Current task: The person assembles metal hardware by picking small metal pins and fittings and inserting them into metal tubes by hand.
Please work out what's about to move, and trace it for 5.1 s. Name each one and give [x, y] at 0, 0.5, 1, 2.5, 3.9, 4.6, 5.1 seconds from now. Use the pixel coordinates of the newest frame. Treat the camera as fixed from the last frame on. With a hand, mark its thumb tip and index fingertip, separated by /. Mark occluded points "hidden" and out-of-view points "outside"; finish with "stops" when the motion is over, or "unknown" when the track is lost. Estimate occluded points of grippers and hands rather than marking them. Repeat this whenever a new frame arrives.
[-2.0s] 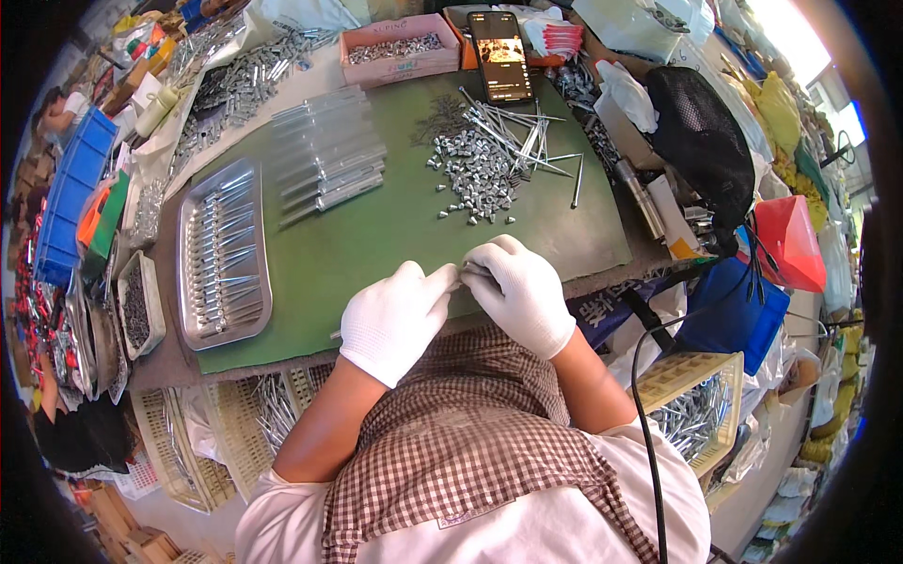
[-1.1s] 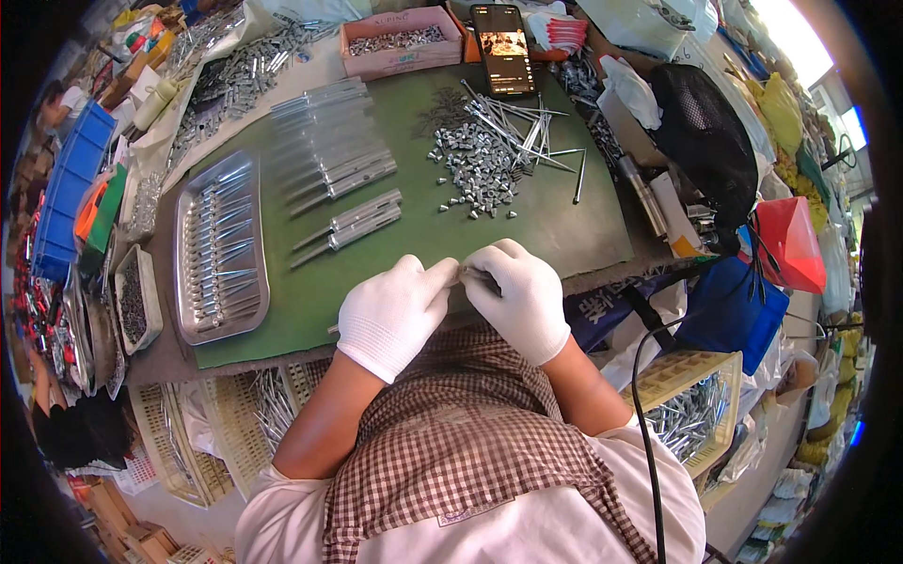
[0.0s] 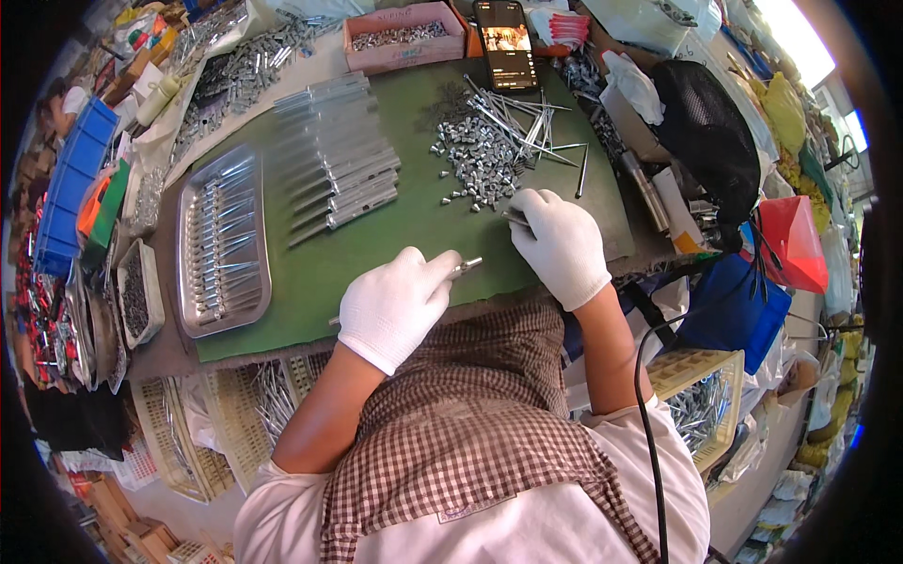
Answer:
small dark metal hand tool: [518, 220] [507, 249] [482, 265] [516, 233] [490, 259] [519, 214] [498, 243]
right hand: [518, 220]/[522, 210] [494, 254]/[490, 241] [474, 270]/[474, 258] [535, 199]/[501, 246] [470, 268]/[477, 259] [531, 176]/[504, 223] [505, 205]/[484, 255]

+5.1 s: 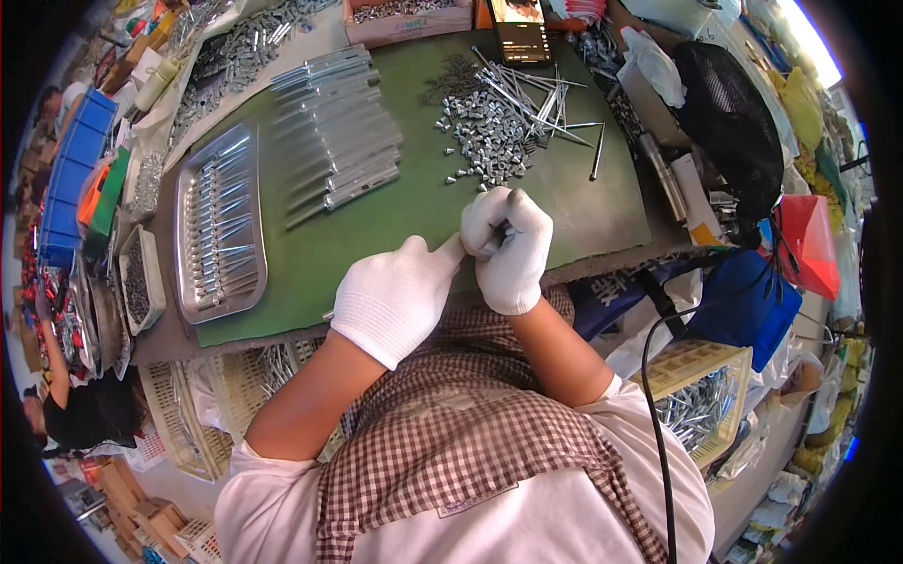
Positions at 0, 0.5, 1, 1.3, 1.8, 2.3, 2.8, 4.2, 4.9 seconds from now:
metal tube with narrow shank: [460, 252] [463, 254] [459, 255] [456, 254] [446, 252] [443, 251] [483, 254] [587, 183] [485, 254]
small dark metal hand tool: [504, 228] [492, 255] [497, 242] [519, 217] [531, 219] [545, 199] [564, 221] [622, 203] [587, 217]
left hand: [444, 268]/[454, 249] [448, 270]/[452, 246] [447, 268]/[447, 250] [445, 272]/[446, 249] [443, 270]/[441, 242] [439, 271]/[438, 242] [488, 276]/[486, 226] [412, 238]/[427, 201] [475, 219]/[507, 193]
right hand: [512, 187]/[489, 241] [477, 256]/[479, 244] [482, 246]/[482, 232] [511, 227]/[514, 216] [509, 227]/[506, 208] [523, 197]/[516, 172] [520, 213]/[511, 201] [606, 168]/[591, 160] [510, 173]/[493, 175]

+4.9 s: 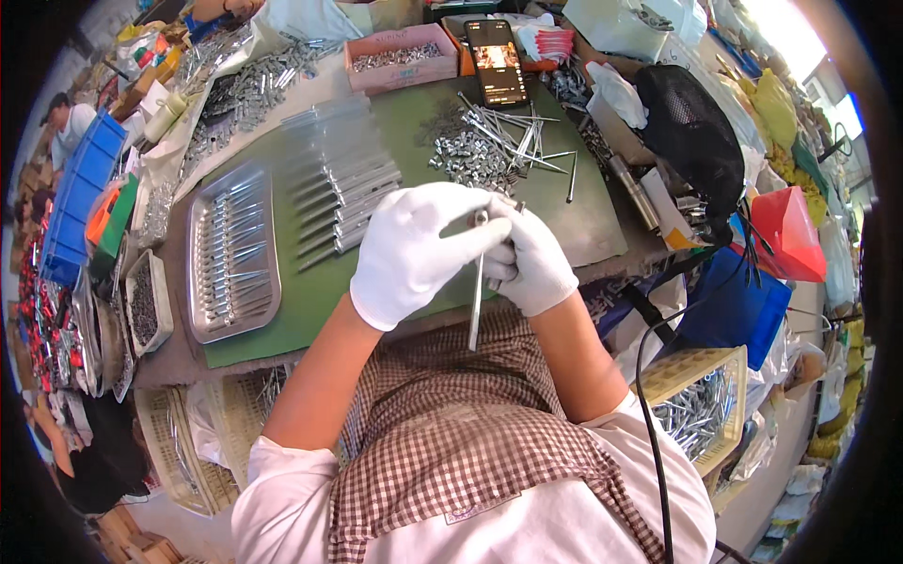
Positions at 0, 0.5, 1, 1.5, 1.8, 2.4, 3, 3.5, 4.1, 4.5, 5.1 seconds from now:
metal tube with narrow shank: [478, 268] [492, 236] [499, 238] [500, 241] [497, 241] [495, 241] [495, 240] [503, 222] [514, 215] [509, 197] [504, 197]
small dark metal hand tool: [565, 232] [536, 245] [554, 238] [554, 242] [552, 243] [549, 241] [548, 239] [553, 222] [556, 216] [583, 192] [601, 194]
long metal pin: [573, 178] [573, 178] [573, 178] [573, 178] [573, 178] [573, 178] [573, 178] [573, 178] [573, 178] [575, 169] [568, 157]
left hand: [469, 238]/[494, 212] [478, 254]/[470, 231] [475, 263]/[468, 246] [471, 262]/[468, 254] [468, 262]/[466, 254] [471, 263]/[465, 253] [467, 261]/[462, 256] [488, 246]/[481, 242] [496, 236]/[487, 237] [485, 226]/[481, 231] [483, 221]/[477, 221]
right hand: [496, 197]/[482, 201] [492, 239]/[487, 220] [520, 226]/[511, 224] [519, 227]/[511, 229] [516, 230]/[510, 228] [516, 226]/[507, 225] [513, 225]/[506, 224] [522, 209]/[506, 204] [526, 210]/[513, 202] [561, 186]/[581, 182] [582, 189]/[582, 176]

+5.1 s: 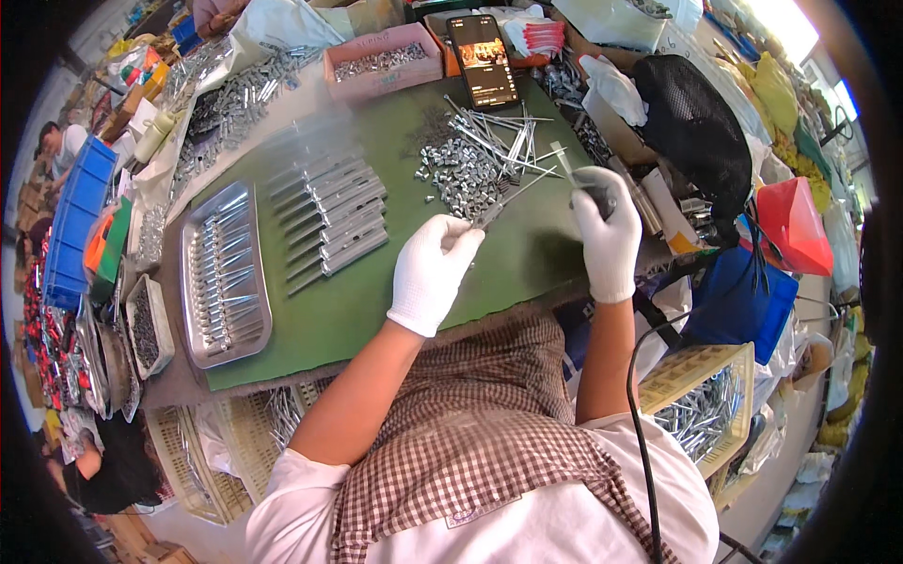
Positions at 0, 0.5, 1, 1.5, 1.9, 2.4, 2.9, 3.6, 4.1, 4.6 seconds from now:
metal tube with narrow shank: [498, 207] [501, 210] [500, 211] [494, 203] [498, 206] [503, 214] [507, 215] [234, 304] [184, 383] hidden
small dark metal hand tool: [601, 202] [576, 243] [541, 247] [569, 252] [563, 249] [554, 245] [583, 224] hidden hidden hidden
long metal pin: [564, 164] [526, 218] [516, 218] [523, 221] [522, 215] [520, 219] [534, 184] [561, 190] hidden hidden
left hand: [476, 235]/[470, 234] [482, 235]/[473, 237] [483, 241]/[472, 241] [464, 212]/[474, 243] [470, 214]/[477, 244] [483, 228]/[479, 253] [492, 240]/[484, 241] [241, 321]/[231, 331] [195, 396]/[196, 403] [261, 450]/[270, 451]
right hand: [581, 196]/[580, 182] [558, 231]/[552, 222] [531, 239]/[530, 230] [552, 238]/[545, 226] [547, 235]/[540, 221] [538, 235]/[534, 223] [557, 205]/[559, 197] [572, 197]/[584, 187] [584, 184]/[591, 173] [588, 172]/[592, 161]

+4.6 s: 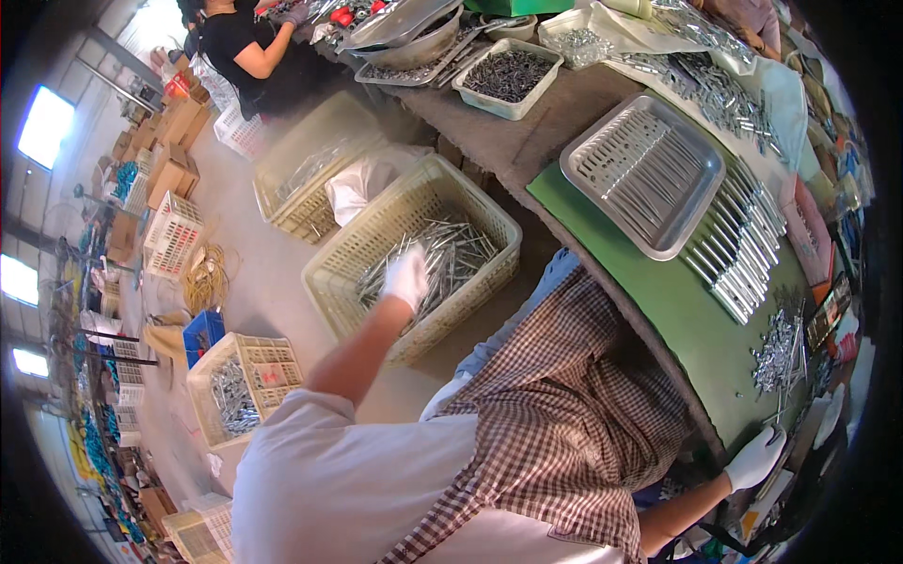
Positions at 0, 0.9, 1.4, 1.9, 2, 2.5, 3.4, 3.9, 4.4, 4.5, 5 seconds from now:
metal tube with narrow shank: [720, 293] [727, 304] [731, 300] [704, 298] [700, 296] [622, 287] [536, 252] [576, 264] [703, 379] [711, 389] [720, 414]
small dark metal hand tool: hidden hidden [755, 444] [735, 392] [755, 392] [669, 203] [680, 192] [687, 184] [789, 456] [781, 465] [766, 473]
thin metal rod with cylindrical head: hidden hidden hidden hidden hidden hidden [571, 172] [681, 161] [792, 414] [785, 424] [768, 439]
left hand: [416, 243]/[419, 253] [704, 310]/[717, 295] [720, 298]/[716, 300] [698, 311]/[703, 294] [694, 312]/[699, 293] [624, 298]/[620, 289] [539, 259]/[551, 262] [577, 276]/[587, 268] [690, 381]/[711, 363] [698, 391]/[720, 373] [704, 419]/[726, 400]
right hand: [774, 429]/[778, 427] [767, 443]/[772, 437] [757, 425]/[761, 427] [735, 388]/[744, 385] [754, 386]/[764, 379] [664, 206]/[666, 207] [563, 191]/[580, 193] [675, 189]/[691, 157] [790, 410]/[829, 384] [782, 419]/[822, 396] [762, 438]/[802, 421]

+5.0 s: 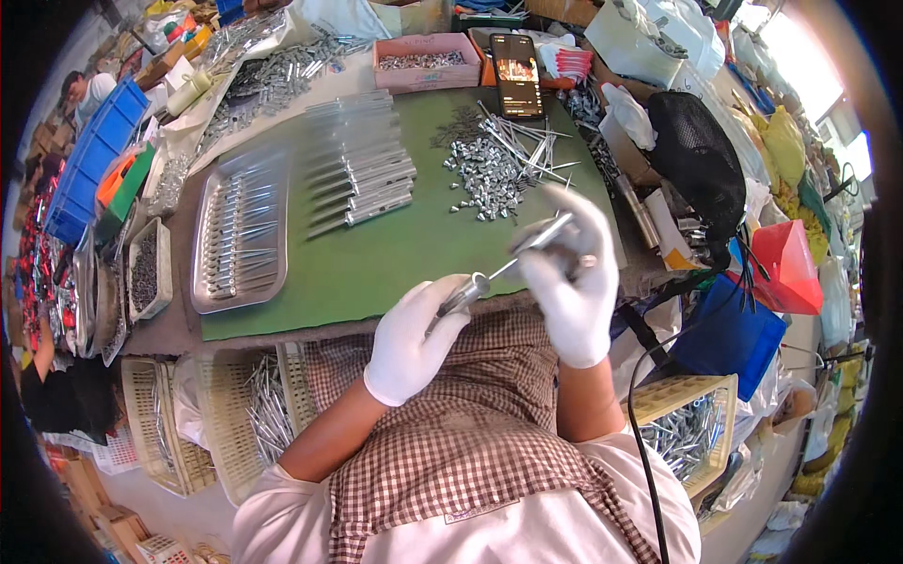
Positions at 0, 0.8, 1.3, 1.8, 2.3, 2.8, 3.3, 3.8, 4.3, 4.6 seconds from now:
metal tube with narrow shank: [461, 296] [452, 315] [372, 265] [436, 272] [457, 277] [465, 268] stops
small dark metal hand tool: [577, 265] [509, 309] [492, 265] [501, 260] [533, 230] [504, 259] [533, 213] [536, 212] [511, 218] [517, 230]
thin metal rod with cylindrical head: [528, 250] [474, 302] [390, 254] [459, 267] [477, 271] [478, 263] stops
left hand: [458, 314]/[460, 276] [468, 332]/[462, 291] [383, 282]/[381, 251] [425, 288]/[432, 258] [441, 288]/[451, 272] [450, 281]/[457, 264] stops
right hand: [520, 259]/[547, 186] [461, 322]/[462, 284] [490, 269]/[472, 247] [478, 262]/[471, 263] [518, 231]/[528, 223] [495, 259]/[497, 248] [521, 216]/[531, 209] [523, 205]/[526, 197] [507, 223]/[513, 212] [518, 232]/[520, 219]

